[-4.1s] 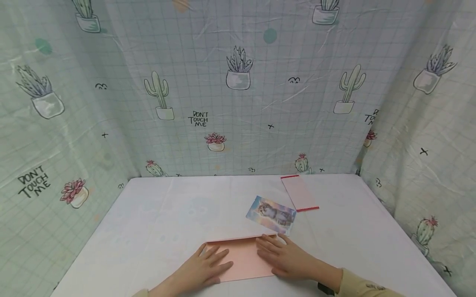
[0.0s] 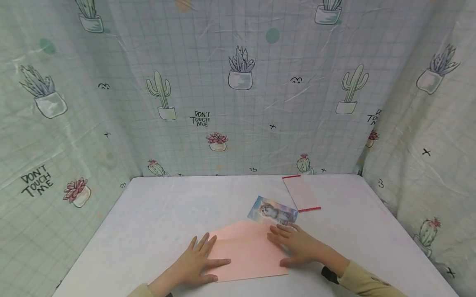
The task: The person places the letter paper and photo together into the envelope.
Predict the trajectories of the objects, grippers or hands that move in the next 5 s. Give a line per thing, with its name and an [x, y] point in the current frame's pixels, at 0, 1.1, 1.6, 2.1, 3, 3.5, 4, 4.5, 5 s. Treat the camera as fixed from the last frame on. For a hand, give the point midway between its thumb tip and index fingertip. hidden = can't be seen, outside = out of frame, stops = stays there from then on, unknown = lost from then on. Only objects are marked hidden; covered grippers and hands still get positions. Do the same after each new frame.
cat photo: [273, 214] [273, 214] [273, 214] [273, 214] [273, 214] [273, 214] [273, 212] [277, 213] [283, 206]
right hand: [272, 250] [282, 220] [283, 213] [282, 210] [282, 210] [282, 210] [286, 207] [289, 207] [295, 200]

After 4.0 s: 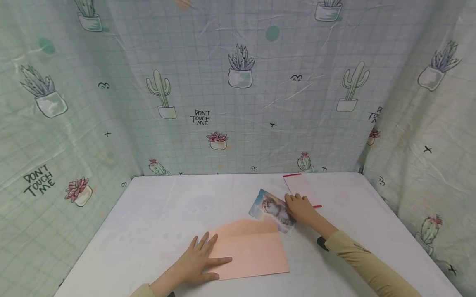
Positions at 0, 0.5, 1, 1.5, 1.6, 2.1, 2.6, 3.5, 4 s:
cat photo: [274, 210] [278, 212] [284, 205] [279, 210] [280, 213] [277, 219] [278, 215] [264, 222] [264, 223]
right hand: [287, 205] [290, 205] [295, 198] [290, 198] [288, 199] [288, 199] [292, 193] [273, 199] [276, 202]

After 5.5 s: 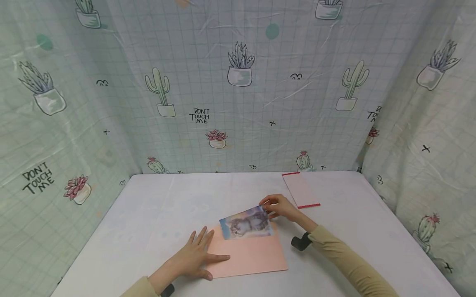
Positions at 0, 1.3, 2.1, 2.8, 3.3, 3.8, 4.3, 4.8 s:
cat photo: [246, 226] [243, 234] [242, 235] [237, 236] [233, 238] [234, 238] [238, 238] [243, 237]
right hand: [261, 207] [261, 224] [242, 232] [235, 238] [235, 245] [236, 247] [240, 245] [258, 239]

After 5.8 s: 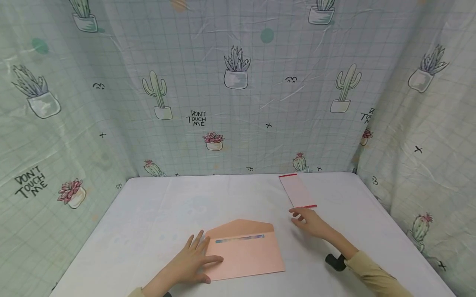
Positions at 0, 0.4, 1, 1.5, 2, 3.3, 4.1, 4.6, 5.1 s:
red-edged pink letter paper: [297, 191] [297, 191] [297, 191] [297, 191] [298, 191] [299, 191] [300, 192] [297, 196] [289, 204]
right hand: [290, 217] [303, 205] [313, 198] [311, 202] [311, 205] [315, 200] [316, 191] [322, 191] [312, 192]

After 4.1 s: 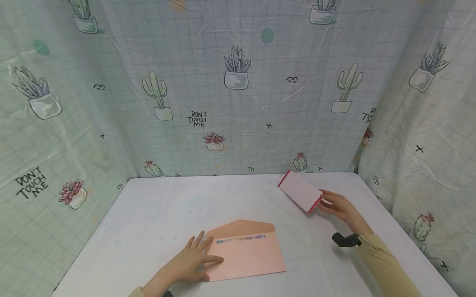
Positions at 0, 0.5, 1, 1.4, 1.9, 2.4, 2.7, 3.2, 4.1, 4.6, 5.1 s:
red-edged pink letter paper: [300, 191] [298, 195] [289, 204] [282, 217] [285, 215] [282, 217] [275, 219] [266, 223] [252, 226] [244, 228] [241, 232]
right hand: [317, 191] [323, 191] [313, 192] [301, 200] [305, 199] [302, 200] [295, 204] [285, 205] [271, 211] [264, 215] [262, 221]

